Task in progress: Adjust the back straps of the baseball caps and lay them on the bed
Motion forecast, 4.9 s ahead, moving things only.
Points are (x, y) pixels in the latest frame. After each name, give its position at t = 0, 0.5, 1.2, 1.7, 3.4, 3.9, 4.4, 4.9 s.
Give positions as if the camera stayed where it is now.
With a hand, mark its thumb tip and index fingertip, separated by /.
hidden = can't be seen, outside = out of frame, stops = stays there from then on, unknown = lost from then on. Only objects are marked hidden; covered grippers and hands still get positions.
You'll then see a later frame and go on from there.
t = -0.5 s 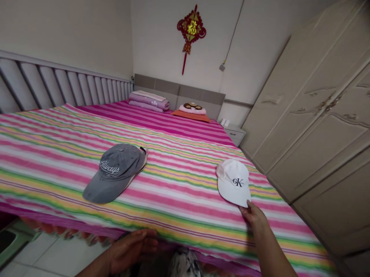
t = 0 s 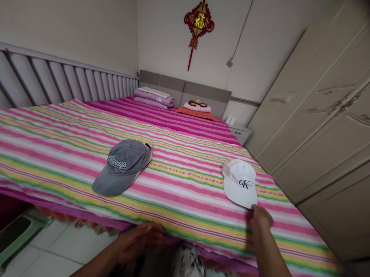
gray Always baseball cap: (124, 165) (124, 165) (124, 165) (124, 165) (124, 166) (120, 159) (134, 174) (159, 245)
left hand: (152, 226)/(159, 227) (151, 226)/(159, 228) (150, 226)/(157, 227) (147, 226)/(155, 226) (103, 193)/(100, 196) (99, 177)/(94, 179) (119, 211)/(123, 198) (123, 239)/(139, 236)

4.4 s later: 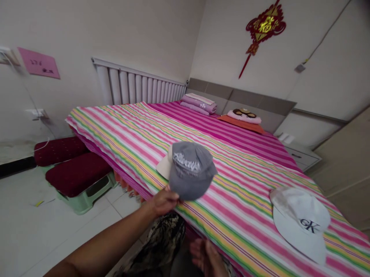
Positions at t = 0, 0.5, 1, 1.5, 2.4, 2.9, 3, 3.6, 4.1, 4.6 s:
gray Always baseball cap: (191, 170) (207, 241) (220, 272) outside outside outside outside outside outside (205, 265)
left hand: (180, 196)/(182, 187) (180, 220)/(190, 225) (197, 226)/(209, 226) (201, 205)/(216, 219) (212, 242)/(215, 233) (212, 232)/(213, 229) (213, 230)/(213, 228) (220, 234)/(217, 232) (219, 236)/(217, 230) (208, 211)/(206, 209)
right hand: (207, 241)/(195, 242) (235, 238)/(231, 234) outside/(248, 265) unknown

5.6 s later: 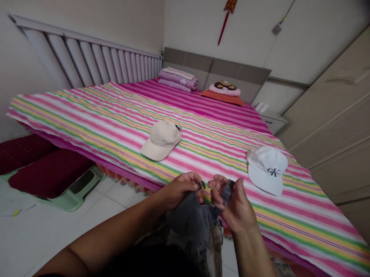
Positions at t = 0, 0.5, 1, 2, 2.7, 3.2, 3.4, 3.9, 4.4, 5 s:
gray Always baseball cap: (193, 219) (191, 209) (193, 213) (197, 232) (195, 232) (194, 233) (194, 234) stops
left hand: (200, 186)/(201, 185) (191, 173)/(190, 172) (194, 175)/(191, 175) (199, 190)/(199, 189) (201, 194)/(203, 195) (202, 196)/(204, 196) (203, 197)/(203, 198) (202, 196)/(203, 197) (203, 197)/(202, 195) (203, 198)/(201, 194)
right hand: (240, 176)/(217, 177) (214, 191)/(208, 186) (219, 199)/(214, 188) (230, 203)/(227, 206) (220, 198)/(217, 201) (214, 196)/(212, 202) (211, 197)/(210, 203) (212, 196)/(211, 201) (209, 198)/(208, 205) (207, 198)/(206, 205)

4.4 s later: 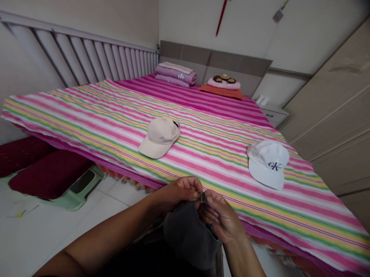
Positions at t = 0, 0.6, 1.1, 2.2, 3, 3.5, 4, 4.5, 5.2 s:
gray Always baseball cap: (191, 232) (190, 234) (190, 234) (185, 225) (186, 224) (188, 227) (193, 235) stops
left hand: (201, 195)/(201, 193) (201, 196)/(200, 192) (200, 196)/(199, 193) (199, 187)/(194, 188) (197, 188)/(196, 188) (207, 197)/(203, 195) (205, 199)/(205, 202) (204, 200)/(205, 202) (206, 205)/(207, 205)
right hand: (208, 196)/(207, 202) (206, 196)/(205, 202) (206, 195)/(205, 201) (209, 191)/(200, 192) (199, 200)/(203, 198) (207, 191)/(209, 198) (212, 189)/(211, 196) (210, 192)/(208, 194) (213, 188)/(212, 198)

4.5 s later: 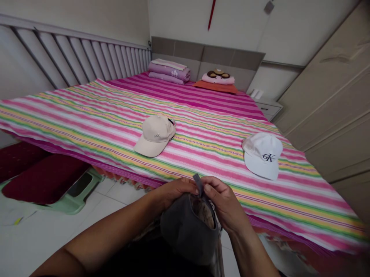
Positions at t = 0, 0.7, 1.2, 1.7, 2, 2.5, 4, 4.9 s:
right hand: (204, 185)/(202, 187) (207, 181)/(205, 191) (209, 186)/(208, 196) (211, 185)/(210, 192) (210, 192)/(213, 200) (206, 194)/(211, 199) (202, 197)/(210, 202) (201, 202)/(199, 192)

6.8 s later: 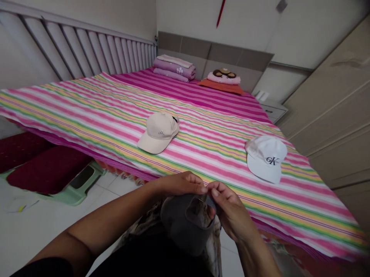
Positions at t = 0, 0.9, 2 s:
gray Always baseball cap: (187, 222) (192, 228) (193, 225)
left hand: (209, 190)/(204, 198) (206, 207)/(209, 197) (209, 194)/(204, 197)
right hand: (209, 191)/(207, 189) (212, 198)/(218, 195) (211, 195)/(214, 206)

